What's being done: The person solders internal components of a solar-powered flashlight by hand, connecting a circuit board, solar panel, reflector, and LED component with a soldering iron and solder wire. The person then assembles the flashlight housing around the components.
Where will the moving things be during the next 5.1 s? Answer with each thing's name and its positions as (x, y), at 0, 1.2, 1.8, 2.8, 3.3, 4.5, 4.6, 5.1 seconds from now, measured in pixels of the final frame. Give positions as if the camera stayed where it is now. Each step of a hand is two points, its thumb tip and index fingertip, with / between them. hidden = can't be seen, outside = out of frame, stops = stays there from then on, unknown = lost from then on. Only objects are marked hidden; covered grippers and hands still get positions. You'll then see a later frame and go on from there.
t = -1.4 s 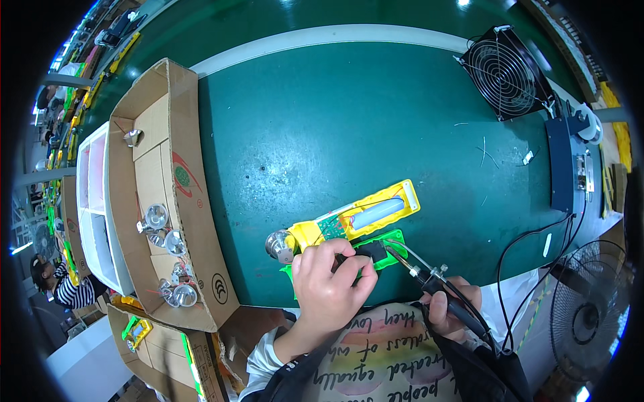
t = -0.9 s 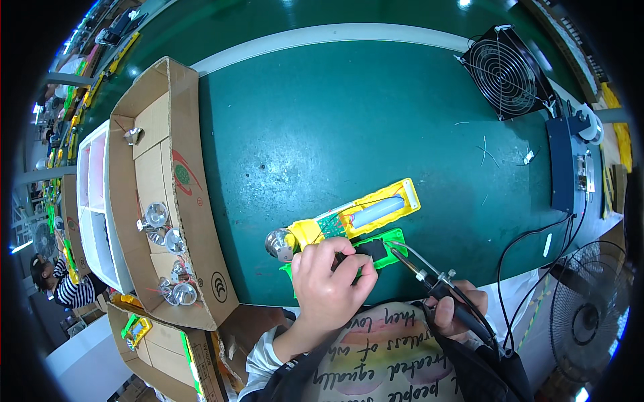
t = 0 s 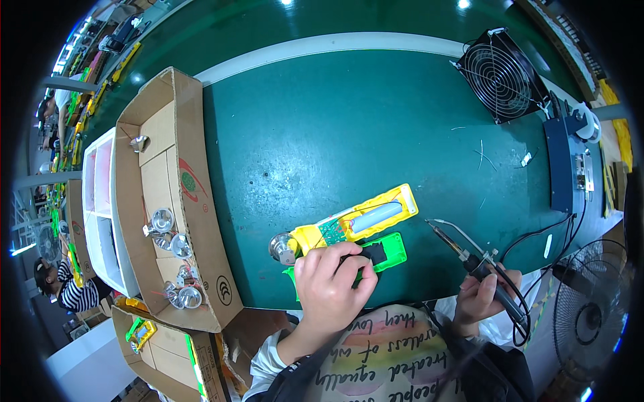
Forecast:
soldering iron with solder feed tube: (479, 268) (478, 263) (497, 254) (520, 238) (517, 232) hidden hidden hidden
green flashlight shell with solar panel: (352, 261) (352, 261) (347, 263) (357, 221) (351, 223) (236, 24) (238, 21) (206, 16)
yellow flashlight shell with battery, board and reflector: (354, 221) (354, 221) (354, 221) (354, 221) (362, 230) (242, 24) (244, 20) (214, 18)
left hand: (363, 266)/(362, 265) (363, 264)/(361, 258) (305, 293)/(301, 286) (319, 231)/(299, 193) (357, 245)/(354, 199) (251, 28)/(231, 23) (254, 24)/(228, 16) (106, 212)/(98, 208)
right hand: (494, 274)/(493, 273) (491, 266)/(492, 267) (516, 259)/(512, 256) (538, 243)/(529, 241) (535, 236)/(526, 235) (525, 219)/(521, 218) (539, 214)/(538, 212) (527, 203)/(530, 198)

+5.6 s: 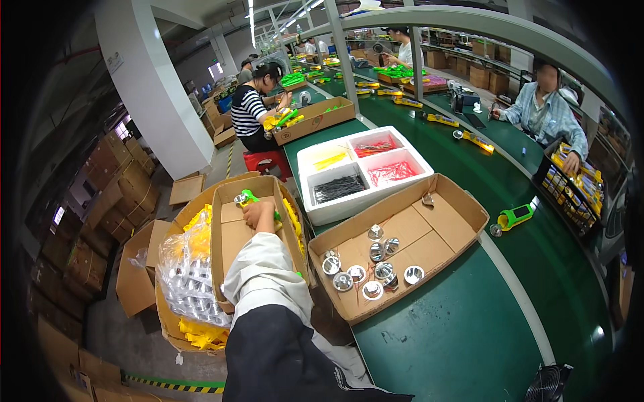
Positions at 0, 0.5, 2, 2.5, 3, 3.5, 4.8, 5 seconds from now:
green flashlight shell with solar panel: (260, 204) (275, 172) (436, 387) (432, 381) (451, 384) outside stops
yellow flashlight shell with battery, board and reflector: (256, 211) (275, 189) (441, 399) stops
left hand: (261, 206)/(244, 211) (280, 172)/(282, 176) outside (419, 377)/(439, 363) (447, 373)/(453, 362) (392, 397)/outside (336, 190)/(334, 186) (333, 182)/(329, 181)

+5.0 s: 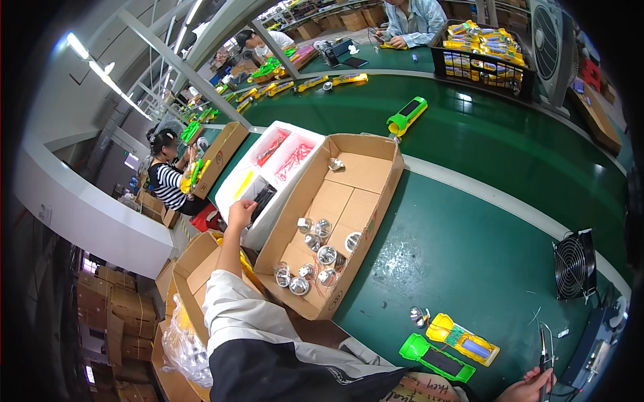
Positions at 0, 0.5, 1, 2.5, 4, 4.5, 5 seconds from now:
soldering iron with solder feed tube: (545, 366) (543, 374) (534, 370) (486, 397) (465, 393) stops
thin black wire: hidden hidden (397, 325) (430, 345) hidden hidden hidden
left hand: (256, 205)/(253, 205) (234, 183)/(235, 181) (391, 324)/(392, 321) (411, 340)/(411, 337) unknown
right hand: (550, 367)/(548, 370) (549, 378)/(547, 375) (540, 375)/(538, 377) (501, 400)/outside (472, 397)/(475, 400) stops

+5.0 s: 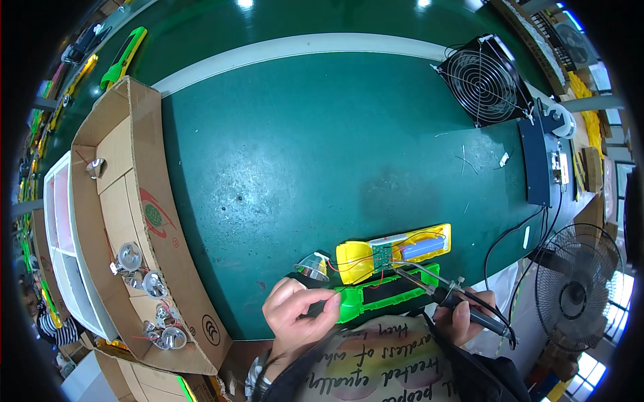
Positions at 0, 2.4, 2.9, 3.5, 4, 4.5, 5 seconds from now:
soldering iron with solder feed tube: (449, 298) (443, 304) (443, 303) (448, 303) (468, 293) (497, 281) (489, 282)
right hand: (465, 304)/(466, 296) (456, 316)/(462, 306) (460, 316)/(463, 304) (461, 315)/(465, 305) (488, 297)/(481, 292) (513, 284)/(507, 280) (506, 283)/(501, 283)

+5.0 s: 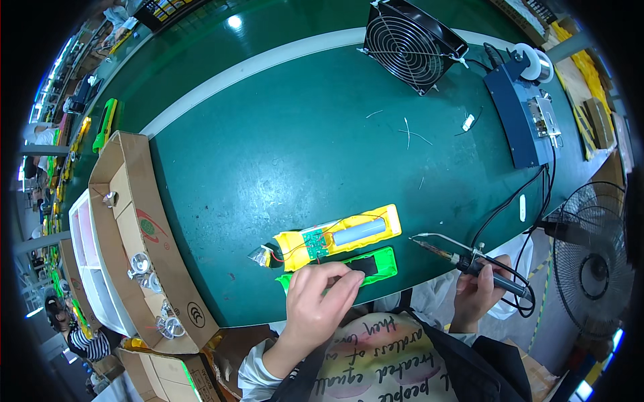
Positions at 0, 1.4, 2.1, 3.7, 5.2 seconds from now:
soldering iron with solder feed tube: (471, 265) (436, 287) (432, 289) (449, 293) (431, 286)
right hand: (490, 265)/(488, 265) (450, 290)/(455, 286) (444, 294)/(449, 288) (465, 300)/(468, 291) (437, 291)/(451, 287)

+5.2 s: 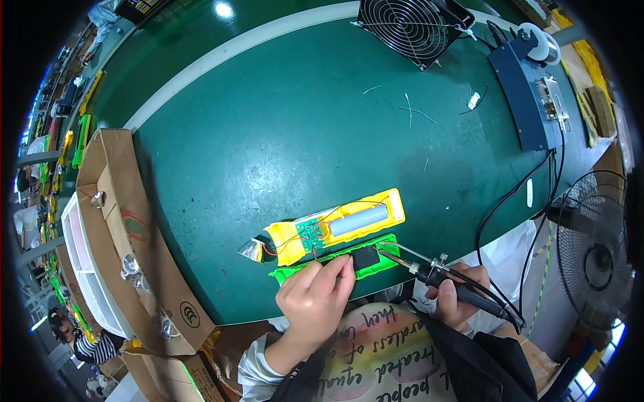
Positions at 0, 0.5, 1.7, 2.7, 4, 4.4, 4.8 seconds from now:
soldering iron with solder feed tube: (435, 277) (465, 273) (463, 222) (481, 209) (487, 197) (483, 185) (484, 186)
green flashlight shell with solar panel: (340, 263) (340, 263) (340, 263) (325, 251) (334, 233) (331, 229) (117, 72)
yellow flashlight shell with battery, board and reflector: (336, 225) (336, 225) (336, 225) (336, 225) (333, 218) (199, 124) (125, 72)
left hand: (344, 265)/(342, 262) (344, 265)/(341, 263) (340, 265)/(339, 261) (288, 285)/(278, 266) (330, 255)/(320, 214) (321, 251)/(305, 213) (128, 84)/(109, 97)
right hand: (440, 283)/(455, 278) (482, 281)/(484, 273) (484, 223)/(486, 222) (501, 212)/(497, 210) (506, 201)/(499, 197) (504, 191)/(494, 191) (499, 193)/(496, 191)

